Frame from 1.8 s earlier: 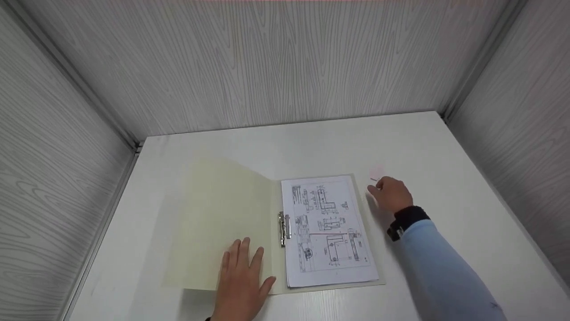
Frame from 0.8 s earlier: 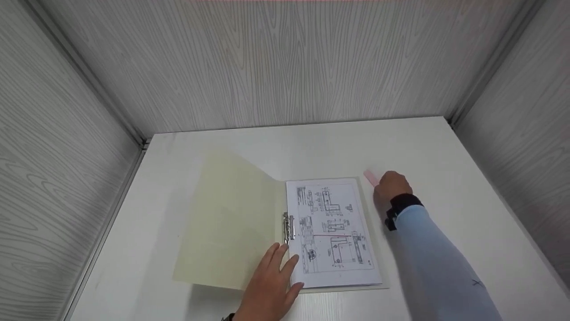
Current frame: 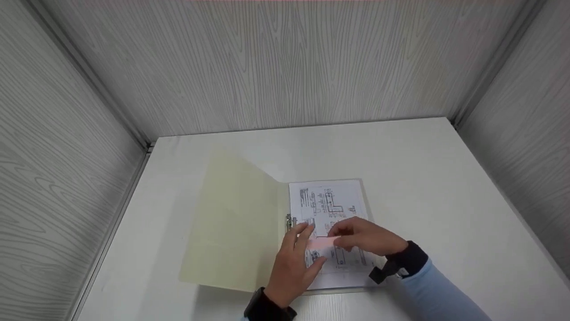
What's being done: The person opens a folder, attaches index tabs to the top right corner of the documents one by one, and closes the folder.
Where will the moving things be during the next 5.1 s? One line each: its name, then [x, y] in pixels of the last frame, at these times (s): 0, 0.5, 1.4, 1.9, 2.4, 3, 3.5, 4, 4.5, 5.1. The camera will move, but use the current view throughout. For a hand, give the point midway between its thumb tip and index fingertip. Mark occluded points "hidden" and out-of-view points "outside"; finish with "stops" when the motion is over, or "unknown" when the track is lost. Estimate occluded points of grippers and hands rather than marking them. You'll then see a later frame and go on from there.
pad of pink index tabs: [324, 242] [317, 240] [321, 235] [308, 236] [315, 233] [321, 237] [323, 236] [326, 235] [327, 231] [395, 188]
left hand: [316, 238] [319, 234] [315, 228] [302, 220] [312, 227] [316, 235] [316, 235] [312, 233] stops
right hand: [327, 236] [321, 235] [317, 215] [304, 237] [310, 227] [313, 232] [315, 234] [316, 232] [324, 222] [395, 182]

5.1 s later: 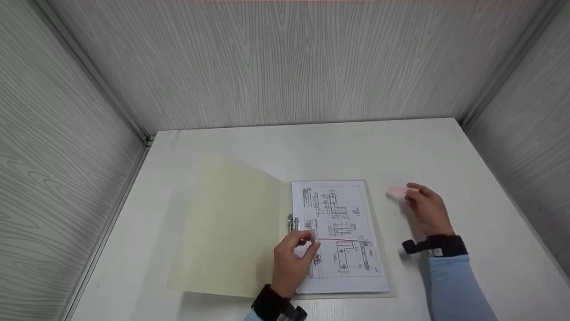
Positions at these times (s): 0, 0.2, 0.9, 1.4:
pad of pink index tabs: [402, 191] [420, 191] [435, 195] [434, 194]
right hand: [402, 184] [423, 183] [447, 187] [453, 174]

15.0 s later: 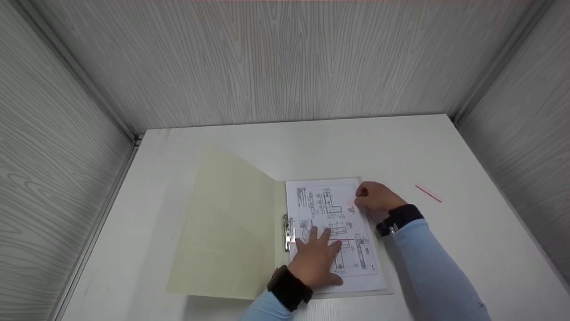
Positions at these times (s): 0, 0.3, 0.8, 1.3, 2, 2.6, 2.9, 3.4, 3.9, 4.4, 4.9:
single pink index tab: [354, 202] [359, 203] [359, 203] [359, 203] [359, 197] [360, 191] [349, 177] [292, 181] [235, 185] stops
technical drawing sheet with straight red line: [332, 234] [332, 234] [332, 234] [332, 234] [332, 232] [331, 230] [326, 229] [287, 205] [261, 227] stops
left hand: [339, 257] [333, 247] [310, 224] [312, 226] [311, 226] [311, 226] [310, 220] [323, 237] [343, 260] [335, 248] [334, 245]
right hand: [354, 194] [355, 201] [344, 223] [343, 221] [355, 216] [358, 201] [350, 200] [301, 226] [293, 244] [294, 235] [299, 240]

